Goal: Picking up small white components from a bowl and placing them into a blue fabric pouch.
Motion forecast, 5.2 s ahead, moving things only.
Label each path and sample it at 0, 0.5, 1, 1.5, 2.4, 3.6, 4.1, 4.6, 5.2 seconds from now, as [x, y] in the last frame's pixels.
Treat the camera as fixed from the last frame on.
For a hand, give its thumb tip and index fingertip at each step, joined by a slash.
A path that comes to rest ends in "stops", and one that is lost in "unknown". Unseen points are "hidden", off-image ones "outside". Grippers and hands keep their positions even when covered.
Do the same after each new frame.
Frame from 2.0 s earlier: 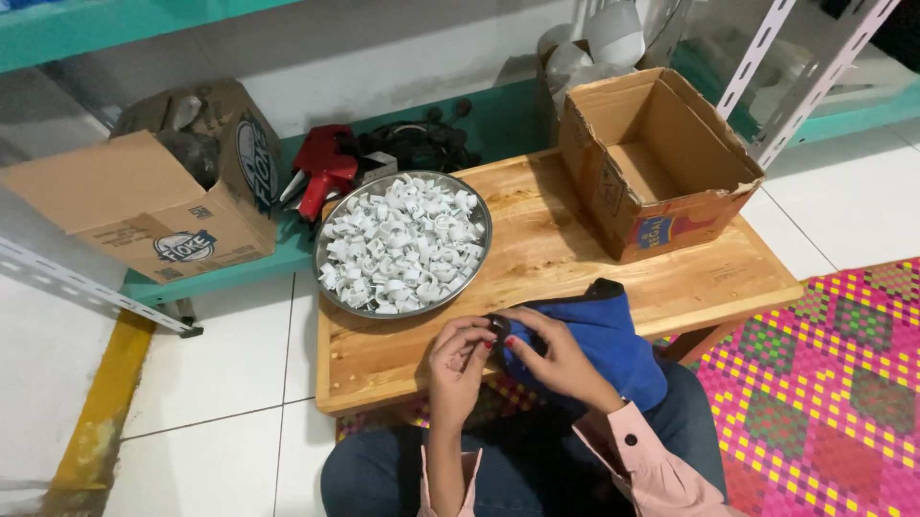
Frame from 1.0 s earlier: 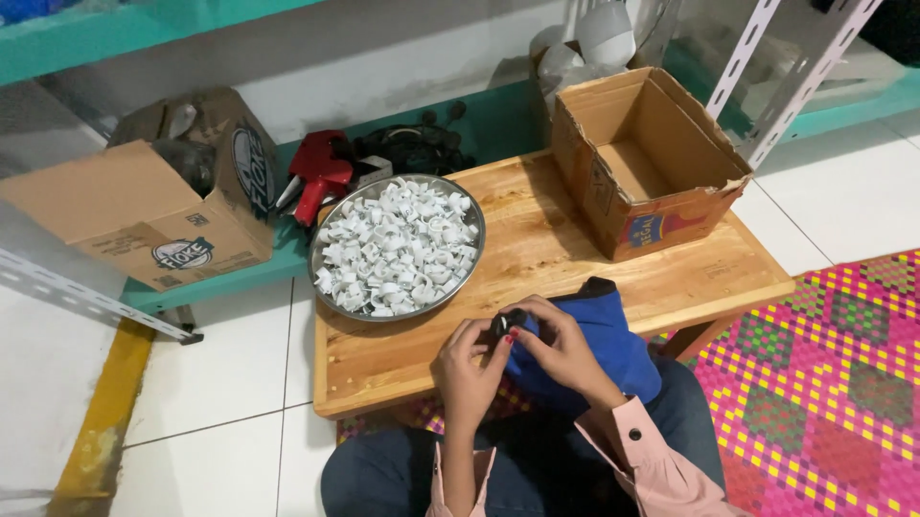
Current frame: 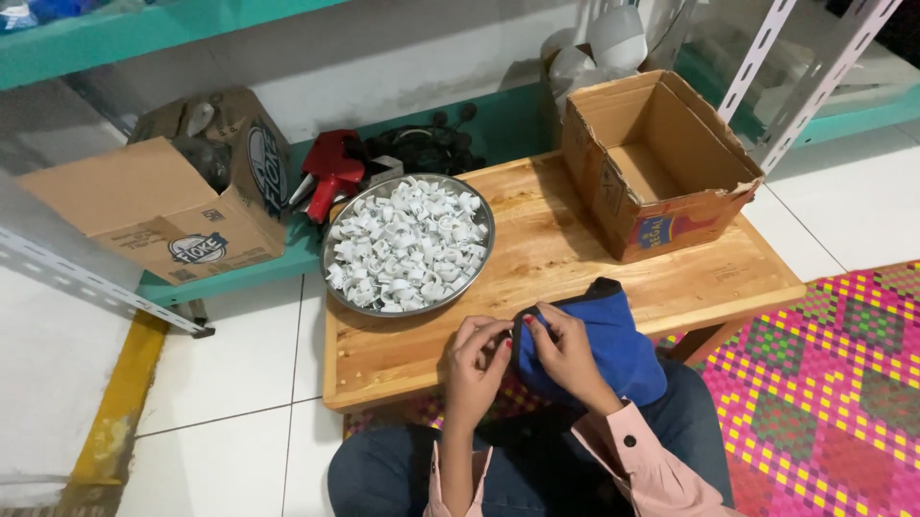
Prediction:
small white cable clip: [506, 324] [499, 323] [515, 317] [503, 328] [504, 343] [504, 336] [508, 329] stops
left hand: [505, 340]/[515, 326] [504, 339]/[504, 341] [508, 346]/[515, 347] [502, 330]/[500, 340] [494, 340]/[493, 345] [505, 336]/[509, 337] [502, 332]/[509, 341] [490, 325]/[503, 333] [493, 329]/[501, 326]
right hand: [527, 315]/[529, 336] [566, 290]/[546, 272] [518, 322]/[509, 316] [513, 328]/[526, 344] [514, 343]/[513, 345] [517, 337]/[514, 332] [515, 333]/[513, 334] [553, 309]/[530, 299] [515, 335]/[492, 312]

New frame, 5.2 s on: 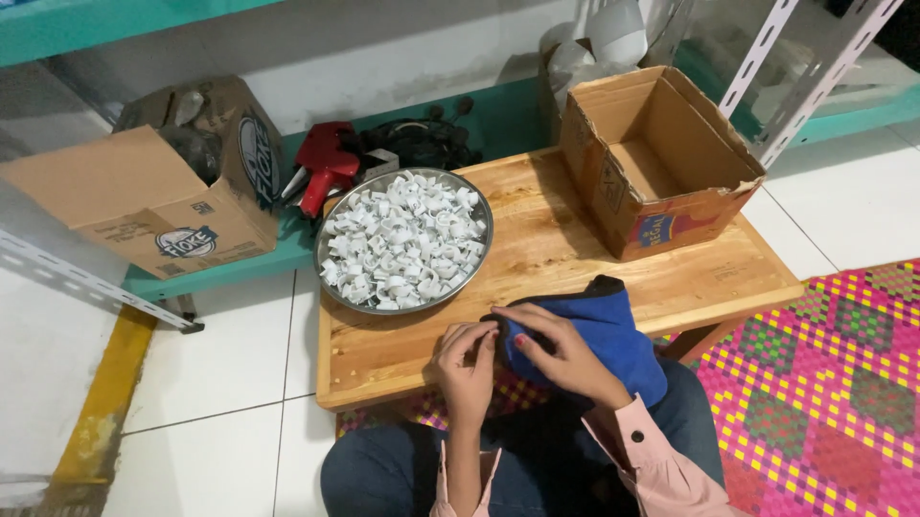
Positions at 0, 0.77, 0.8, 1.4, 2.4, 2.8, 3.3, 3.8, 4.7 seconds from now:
blue cloth with black trim: [598, 336] [601, 341] [601, 341] [599, 341] [577, 339] stops
small white cable clip: [508, 327] [503, 334] [503, 334] [491, 322] [516, 311] [613, 276] [701, 154] hidden hidden
open orange-brown cardboard box: [660, 162] [660, 162] [660, 162] [660, 162] [660, 162] [660, 162] [660, 162] [660, 162] [689, 182]
left hand: [492, 328]/[499, 325] [495, 327]/[504, 327] [495, 328]/[503, 328] [470, 329]/[474, 319] [499, 320]/[501, 310] [524, 325]/[517, 312] stops
right hand: [514, 335]/[490, 311] [520, 324]/[520, 334] [520, 323]/[519, 332] [542, 296]/[549, 296] [525, 317]/[506, 303] [612, 286]/[609, 264] [703, 168]/[715, 156] [681, 143]/[675, 141] [740, 221]/[728, 210]

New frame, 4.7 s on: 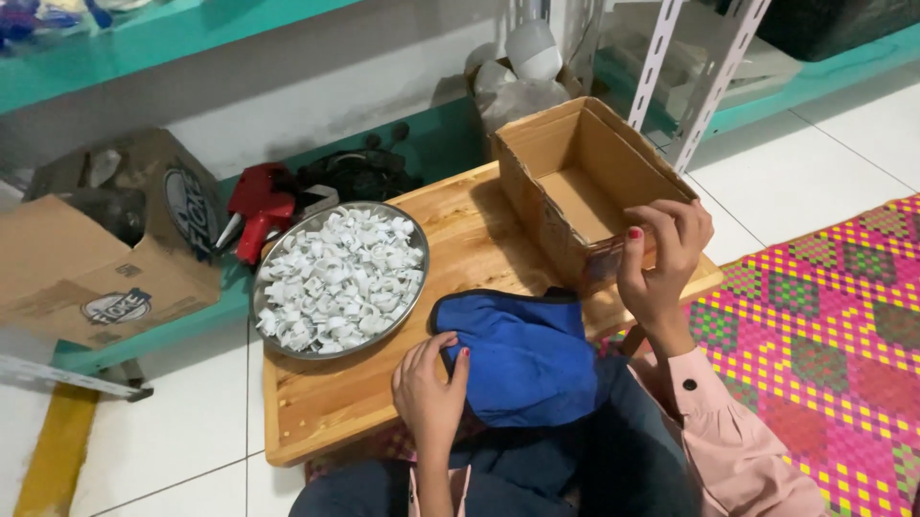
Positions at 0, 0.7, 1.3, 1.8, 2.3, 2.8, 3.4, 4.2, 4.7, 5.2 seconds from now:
blue cloth with black trim: [517, 355] [517, 355] [517, 355] [517, 355] [514, 372] [522, 386] [544, 371] [488, 385] stops
small white cable clip: hidden hidden [390, 305] [428, 343] [453, 353] [448, 359] [436, 348] [436, 340] stops
left hand: [463, 351]/[457, 339] [447, 362]/[433, 340] [431, 356]/[402, 338] [433, 350]/[424, 330] [462, 366]/[454, 344] [452, 368]/[451, 351] [434, 362]/[426, 336] [435, 358]/[434, 334] [436, 358]/[431, 333] [442, 358]/[440, 336]
right hand: [639, 226]/[629, 217] [403, 305]/[396, 289] [390, 311]/[383, 301] [437, 354]/[433, 330] [486, 331]/[460, 304] [523, 364]/[553, 364] [580, 283]/[566, 270] [451, 345]/[460, 355] [454, 340]/[461, 348] [455, 338]/[464, 356]

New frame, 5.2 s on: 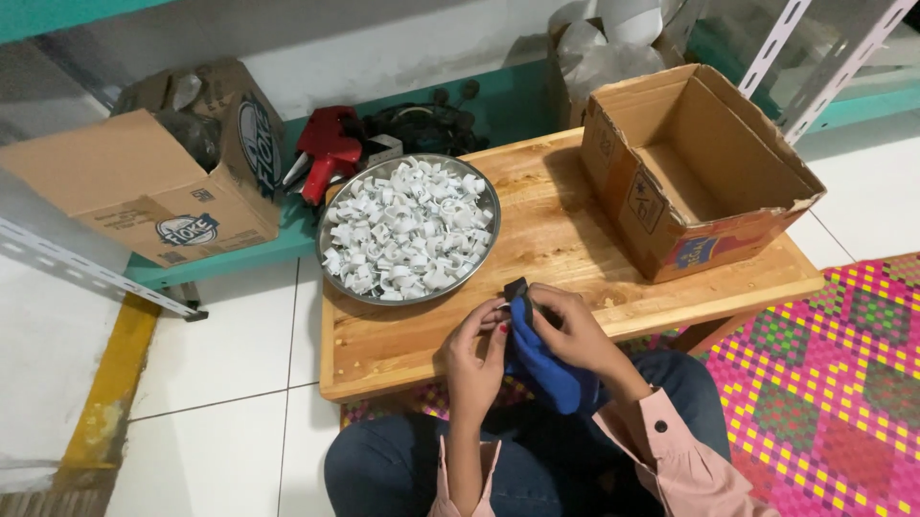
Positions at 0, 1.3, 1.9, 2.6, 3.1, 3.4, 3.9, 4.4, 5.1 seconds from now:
blue cloth with black trim: [546, 358] [551, 361] [541, 337] [544, 363] [546, 365] [549, 365] [543, 361] [545, 360] [549, 356]
small white cable clip: [503, 306] [497, 313] [494, 321] [508, 333] [512, 327] [516, 327] [513, 323] [520, 325] [513, 315]
left hand: [504, 324]/[505, 301] [492, 322]/[492, 297] [499, 335]/[473, 294] [503, 340]/[501, 317] [508, 334]/[509, 322] [512, 333]/[513, 325] [507, 332]/[511, 323] [517, 331]/[519, 325] [498, 327]/[495, 299]
right hand: [522, 305]/[529, 324] [514, 310]/[513, 318] [547, 298]/[529, 298] [516, 338]/[512, 324] [528, 329]/[519, 328] [522, 329]/[511, 318] [533, 321]/[516, 318] [544, 325]/[528, 328] [566, 298]/[552, 298]

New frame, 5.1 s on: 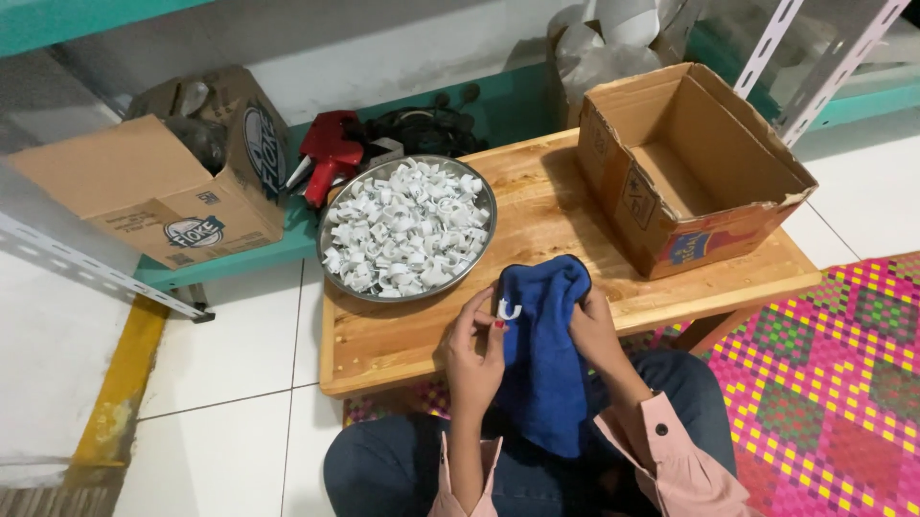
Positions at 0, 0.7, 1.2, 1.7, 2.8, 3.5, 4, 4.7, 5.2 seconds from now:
blue cloth with black trim: [546, 352] [538, 358] [540, 353] [535, 344] [533, 332] [533, 333] [537, 332] [535, 335] [532, 339]
small white cable clip: [509, 310] hidden hidden hidden [502, 279] [503, 273] [491, 279] [499, 280] [499, 279]
left hand: [494, 322]/[491, 294] [495, 330]/[498, 299] [501, 321]/[499, 298] [500, 285]/[501, 279] [488, 283]/[496, 278] [497, 280]/[497, 265] [498, 281]/[489, 294] [494, 285]/[498, 280] [496, 283]/[500, 270]
right hand: [563, 295]/[550, 295] [526, 322]/[517, 316] [518, 315]/[515, 306] [522, 268]/[507, 267] [511, 278]/[511, 283] [520, 274]/[521, 282] [550, 262]/[545, 260] [506, 274]/[504, 267] [509, 267]/[505, 277]

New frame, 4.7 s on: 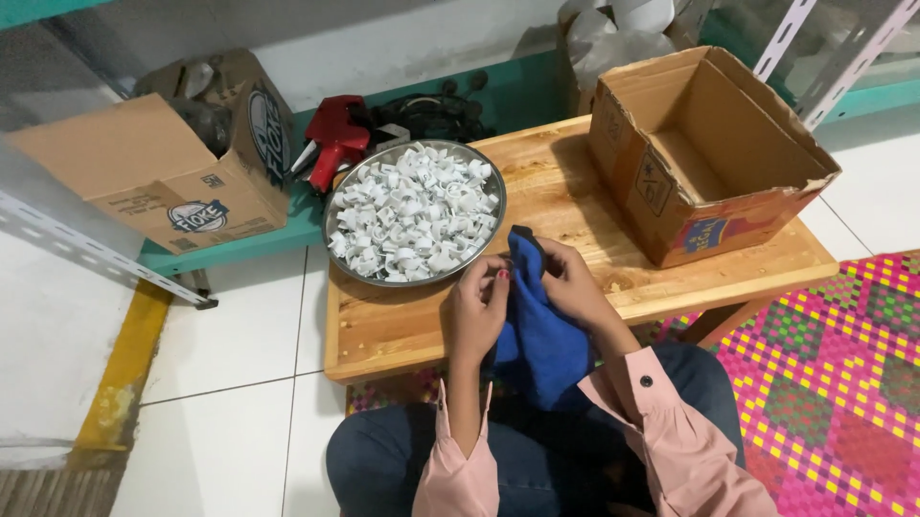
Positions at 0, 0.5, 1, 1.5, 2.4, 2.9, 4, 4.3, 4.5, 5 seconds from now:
small white cable clip: [507, 269] [507, 267] [507, 273] [525, 263] [519, 269] [535, 281] [529, 277] [522, 275] [526, 268] hidden
left hand: [502, 273]/[507, 269] [504, 271]/[508, 258] [510, 277]/[498, 289] [521, 278]/[512, 265] [516, 274]/[517, 260] [533, 287]/[530, 276] [519, 278]/[524, 273] [533, 284]/[520, 274] [534, 283]/[525, 271] [518, 286]/[519, 281]
right hand: [515, 263]/[513, 255] [518, 255]/[514, 265] [542, 271]/[537, 259] [534, 265]/[527, 251] [529, 267]/[514, 258] [538, 259]/[528, 273] [539, 257]/[525, 265] [531, 253]/[517, 259] [536, 249]/[523, 253] [530, 270]/[525, 272]

